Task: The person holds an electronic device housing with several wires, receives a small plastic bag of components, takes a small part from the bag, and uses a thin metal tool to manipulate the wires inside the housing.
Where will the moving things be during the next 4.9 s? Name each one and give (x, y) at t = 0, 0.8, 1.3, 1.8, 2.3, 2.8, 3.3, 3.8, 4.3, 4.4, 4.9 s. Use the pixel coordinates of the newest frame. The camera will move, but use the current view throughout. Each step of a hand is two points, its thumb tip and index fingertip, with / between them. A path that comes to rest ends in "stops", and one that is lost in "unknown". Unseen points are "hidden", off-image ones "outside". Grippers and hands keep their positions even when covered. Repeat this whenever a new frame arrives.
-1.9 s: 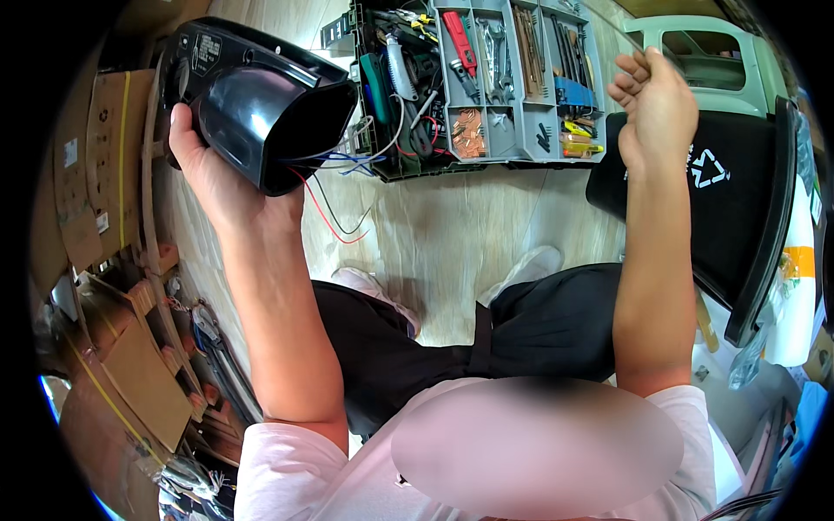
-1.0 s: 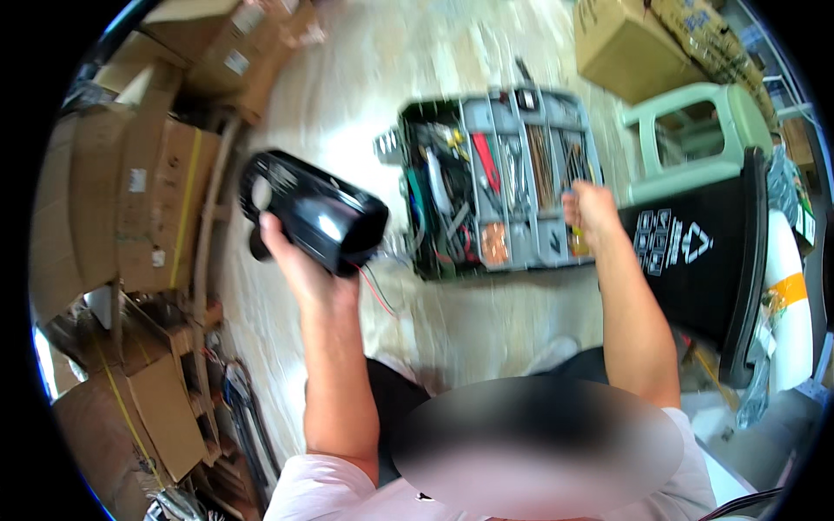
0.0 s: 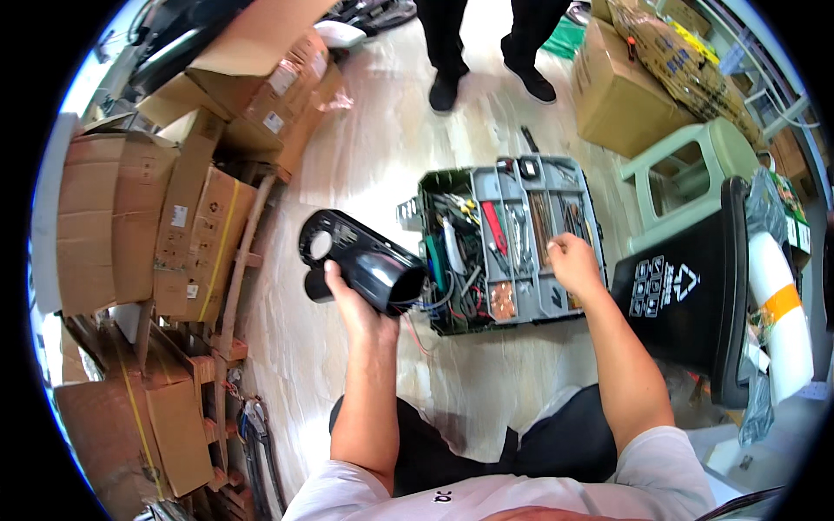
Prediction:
black plastic housing with wires: (362, 263) (365, 454) (256, 487) outside outside hidden hidden hidden hidden hidden hidden
left hand: (333, 263)/(363, 246) (340, 428)/(380, 451) (228, 471)/(278, 476) outside outside unknown
right hand: (552, 244)/(552, 244) outside/(535, 520) outside outside outside outside outside outside outside outside outside

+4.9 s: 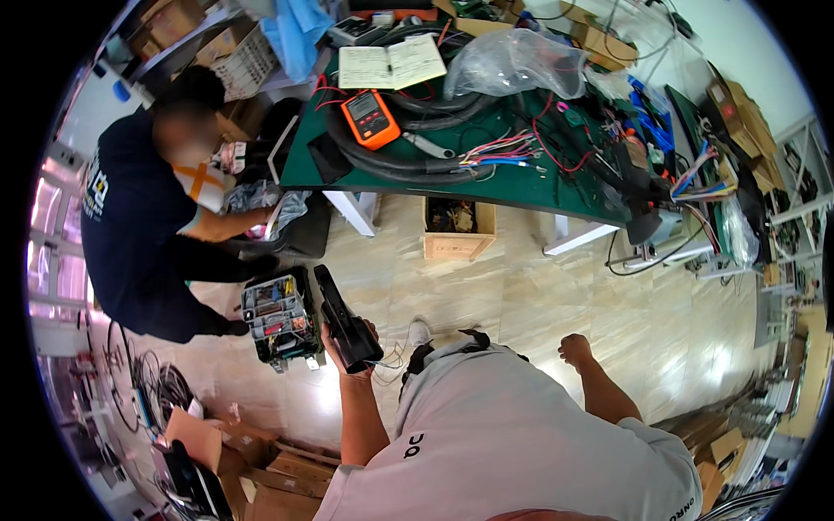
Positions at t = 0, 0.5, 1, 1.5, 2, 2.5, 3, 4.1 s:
black plastic housing with wires: (347, 323) (342, 303) (329, 308) (325, 311) (340, 302) (376, 297) (416, 270) (382, 213)
left hand: (319, 326)/(351, 319) (322, 302)/(354, 304) (311, 307)/(340, 304) (304, 309)/(334, 308) (318, 298)/(351, 300) (350, 291)/(381, 290) (387, 265)/(422, 262) (352, 204)/(390, 200)
right hand: (561, 343)/(558, 345) (557, 360)/(554, 362) (556, 350)/(553, 353) (551, 353)/(549, 357) (555, 373)/(552, 376) (567, 349)/(563, 355) (583, 322)/(580, 324) (553, 206)/(549, 210)

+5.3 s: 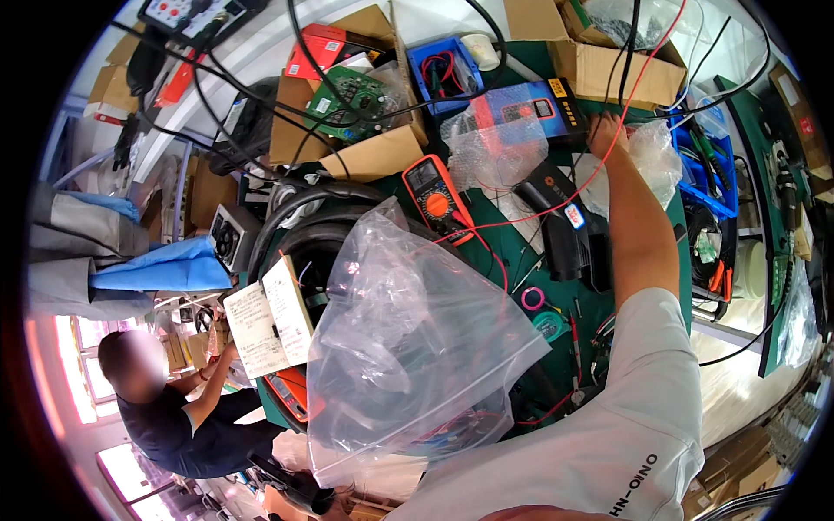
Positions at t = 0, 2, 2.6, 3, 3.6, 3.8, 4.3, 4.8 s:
black plastic housing with wires: (294, 485) (286, 463) (289, 450) (283, 451) (279, 447) (281, 440) (271, 429) (261, 435)
crumpled whitish plastic bag: (644, 167) (644, 167) (629, 197) (720, 157) (765, 170) (704, 146) (623, 166) (630, 169)
left hand: (292, 484)/(295, 463) (268, 470)/(280, 446) (268, 459)/(283, 433) (267, 456)/(284, 432) (265, 452)/(284, 428) (263, 441)/(283, 418) (253, 433)/(274, 409) (247, 431)/(268, 411)
right hand: (594, 126)/(592, 118) (621, 143)/(617, 149) (627, 195)/(646, 173) (731, 154)/(730, 152) (785, 184)/(785, 198) (739, 170)/(737, 181) (651, 166)/(643, 171) (625, 202)/(613, 193)

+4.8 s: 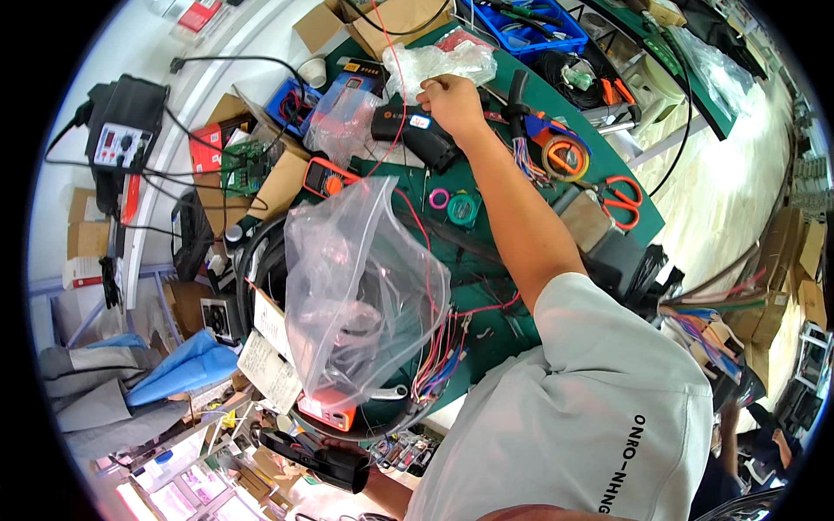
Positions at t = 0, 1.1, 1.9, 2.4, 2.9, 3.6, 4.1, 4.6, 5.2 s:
black plastic housing with wires: (319, 460) (324, 417) (469, 381) (459, 379) (470, 410) (459, 386) (461, 400) (462, 421) (468, 429)
left hand: (306, 463)/(313, 433) (299, 439)/(311, 396) (451, 417)/(451, 367) (489, 408)/(424, 362) (447, 451)/(447, 401) (496, 418)/(420, 374) (437, 435)/(440, 391) (438, 447)/(446, 416) (441, 452)/(458, 423)
right hand: (430, 85)/(424, 88) (509, 404)/(502, 386) unknown

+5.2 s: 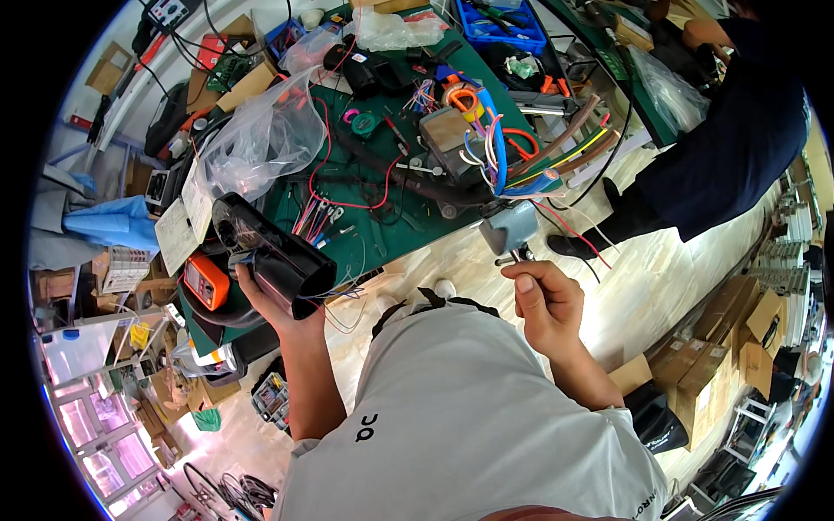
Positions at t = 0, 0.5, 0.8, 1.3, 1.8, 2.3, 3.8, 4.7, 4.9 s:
black plastic housing with wires: (272, 254) (272, 270) (265, 277) (264, 284) (268, 280) (284, 238) (287, 219) (231, 242) (240, 227)
narrow clear plastic tool pouch: hidden hidden hidden hidden hidden hidden (721, 269) (387, 277) (359, 281)
left hand: (242, 265)/(265, 240) (236, 283)/(258, 255) (234, 293)/(255, 262) (231, 298)/(252, 265) (237, 293)/(252, 264) (253, 250)/(270, 221) (252, 228)/(277, 198) (219, 246)/(237, 241) (231, 231)/(245, 231)
right hand: (519, 277)/(507, 275) (501, 279)/(490, 278) (495, 279)/(483, 278) (490, 280)/(481, 279) (483, 285)/(476, 280) (497, 295)/(489, 288) (708, 269)/(710, 255) (366, 295)/(378, 304) (342, 297)/(358, 307)

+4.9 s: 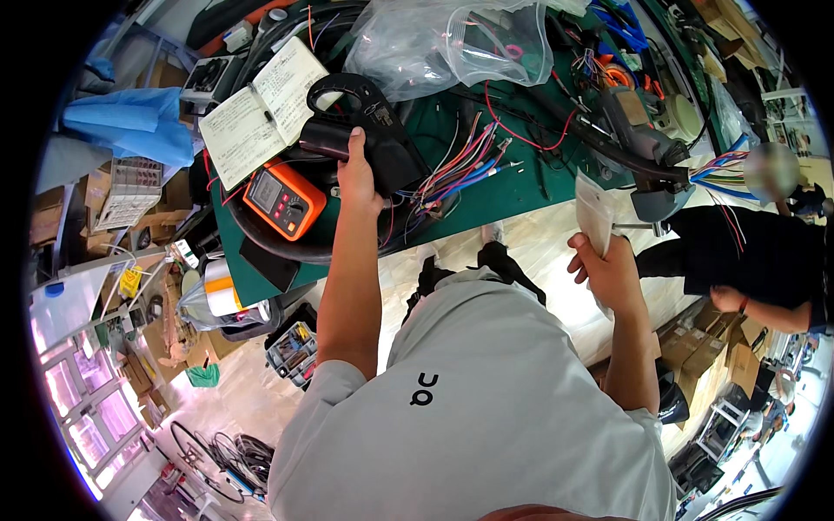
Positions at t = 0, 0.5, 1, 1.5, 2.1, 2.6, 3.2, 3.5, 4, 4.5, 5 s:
black plastic housing with wires: (365, 130) (381, 139) stops
narrow clear plastic tool pouch: (594, 221) (555, 177) (551, 161) (539, 178) (561, 145) (557, 156) (558, 159) (555, 159) (555, 159) (561, 150) (569, 155)
left hand: (360, 130)/(367, 138) (396, 151)/(355, 147) (563, 162)/(564, 151) (551, 172)/(553, 162) (555, 156)/(562, 144) (545, 153)/(555, 139) (543, 156)/(550, 153) (537, 152)/(549, 158) (541, 163)/(545, 150) (550, 149)/(557, 158) (564, 153)/(561, 157)
right hand: (575, 235)/(574, 248) (544, 200)/(544, 217) (528, 185)/(524, 171) (519, 185)/(516, 166) (578, 160)/(582, 145) (577, 161)/(583, 152) (582, 152)/(580, 154) (578, 151)/(580, 147) (576, 160)/(580, 139) (575, 158)/(578, 150) (622, 115)/(626, 110)

